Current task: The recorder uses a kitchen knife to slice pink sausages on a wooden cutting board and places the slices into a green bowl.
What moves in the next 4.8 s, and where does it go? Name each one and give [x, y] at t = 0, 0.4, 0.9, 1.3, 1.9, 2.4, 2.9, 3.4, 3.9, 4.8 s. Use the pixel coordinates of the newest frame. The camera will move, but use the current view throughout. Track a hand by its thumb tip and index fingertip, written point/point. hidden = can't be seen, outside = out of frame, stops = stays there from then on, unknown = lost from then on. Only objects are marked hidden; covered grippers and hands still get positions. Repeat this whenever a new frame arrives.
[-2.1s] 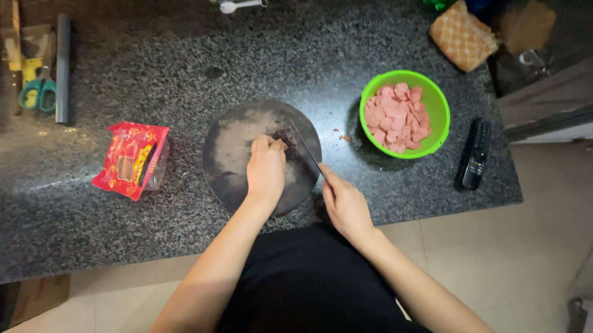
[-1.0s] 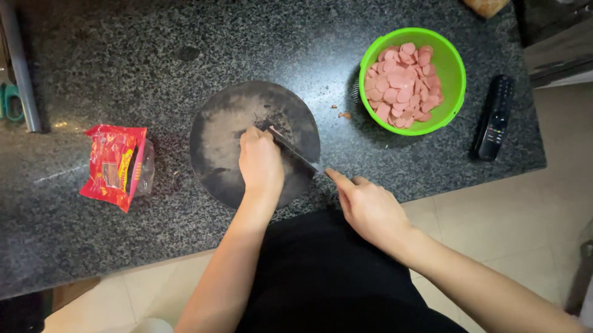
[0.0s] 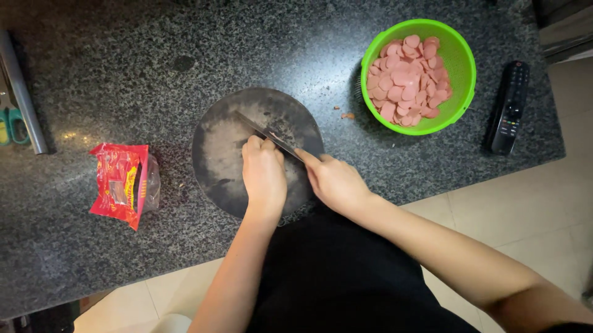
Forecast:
kitchen knife: [271, 138] [266, 135] [297, 162] [296, 159] [255, 130] [285, 142] [283, 150] [251, 126] [279, 147] [250, 127]
right hand: [308, 169]/[298, 150] [304, 165]/[294, 147] [343, 197]/[330, 176] [340, 195]/[329, 172] [293, 158]/[282, 140] [323, 174]/[312, 154] [324, 182]/[312, 163] [291, 157]/[282, 141] [320, 179]/[308, 160] [290, 156]/[280, 142]

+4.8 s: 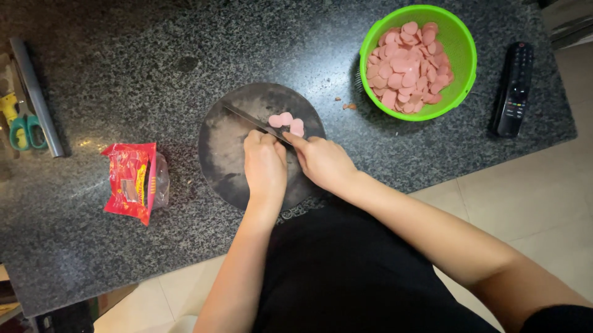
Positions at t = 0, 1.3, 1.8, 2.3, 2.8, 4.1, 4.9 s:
kitchen knife: [256, 122] [260, 129] [293, 150] [286, 145] [261, 129] [258, 129] [293, 152]
right hand: [297, 149]/[286, 135] [299, 154]/[289, 140] [336, 181]/[324, 162] [329, 175]/[317, 157] [300, 155]/[290, 140] [297, 154]/[286, 141] [336, 180]/[323, 164]

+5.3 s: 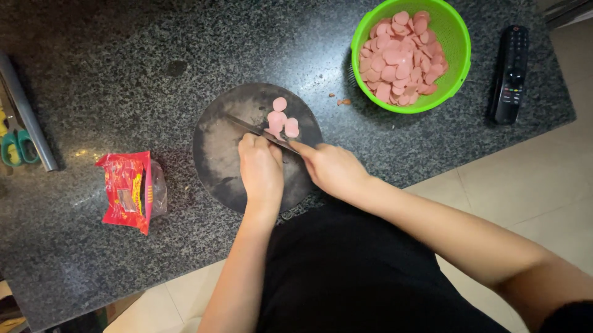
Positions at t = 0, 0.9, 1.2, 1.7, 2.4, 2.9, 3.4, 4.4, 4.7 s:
kitchen knife: [262, 133] [289, 148] [276, 141] [259, 131] [286, 147] [249, 128] [277, 137] [251, 127] [273, 134]
right hand: [304, 158]/[293, 143] [333, 175]/[320, 158] [318, 167]/[307, 152] [300, 156]/[290, 142] [331, 174]/[319, 158] [289, 149]/[277, 136] [321, 165]/[310, 149] [289, 151]/[278, 137] [313, 162]/[302, 146]

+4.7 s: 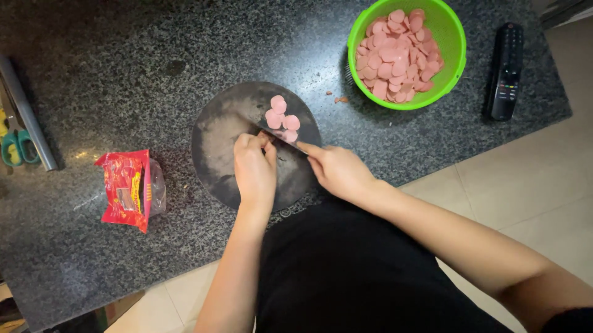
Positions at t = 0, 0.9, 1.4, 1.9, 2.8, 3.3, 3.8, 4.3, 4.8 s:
kitchen knife: [270, 132] [259, 136] [253, 130] [278, 147] [248, 128] [276, 147] [276, 146] [249, 130] [271, 135]
right hand: [310, 159]/[299, 144] [300, 158]/[290, 146] [295, 155]/[284, 140] [323, 173]/[310, 154] [288, 152]/[277, 138] [320, 174]/[308, 156] [318, 172]/[307, 156] [288, 152]/[276, 139] [312, 162]/[301, 146]

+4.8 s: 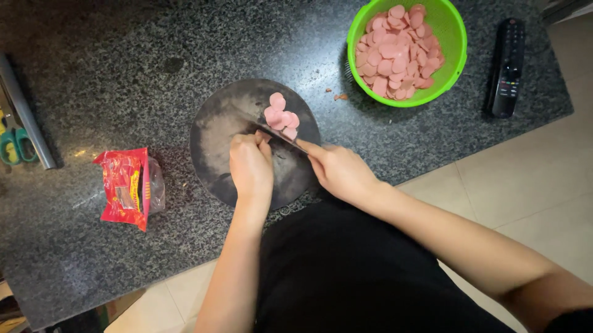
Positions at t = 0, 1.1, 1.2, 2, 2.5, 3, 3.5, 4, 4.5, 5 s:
kitchen knife: [270, 130] [244, 125] [245, 126] [280, 147] [251, 132] [275, 145] [275, 145] [247, 130] [280, 150] [270, 143]
right hand: [311, 158]/[299, 142] [284, 150]/[275, 137] [287, 152]/[277, 138] [322, 173]/[310, 157] [291, 154]/[282, 141] [318, 172]/[306, 155] [316, 169]/[305, 153] [287, 152]/[277, 139] [325, 174]/[313, 157] [313, 168]/[302, 152]

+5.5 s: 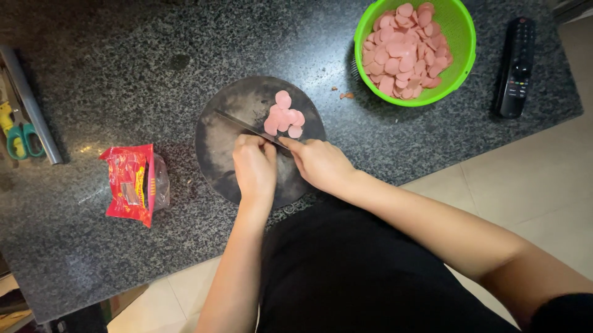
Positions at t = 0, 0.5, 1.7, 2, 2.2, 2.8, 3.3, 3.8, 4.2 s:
kitchen knife: [252, 130] [282, 148] [269, 138] [287, 151] [289, 151] [266, 137] [272, 139] [286, 150] [285, 150]
right hand: [292, 152]/[282, 140] [323, 173]/[311, 156] [308, 162]/[297, 148] [329, 179]/[317, 161] [331, 177]/[319, 161] [307, 162]/[296, 148] [312, 163]/[301, 150] [328, 177]/[316, 160] [327, 176]/[315, 159]

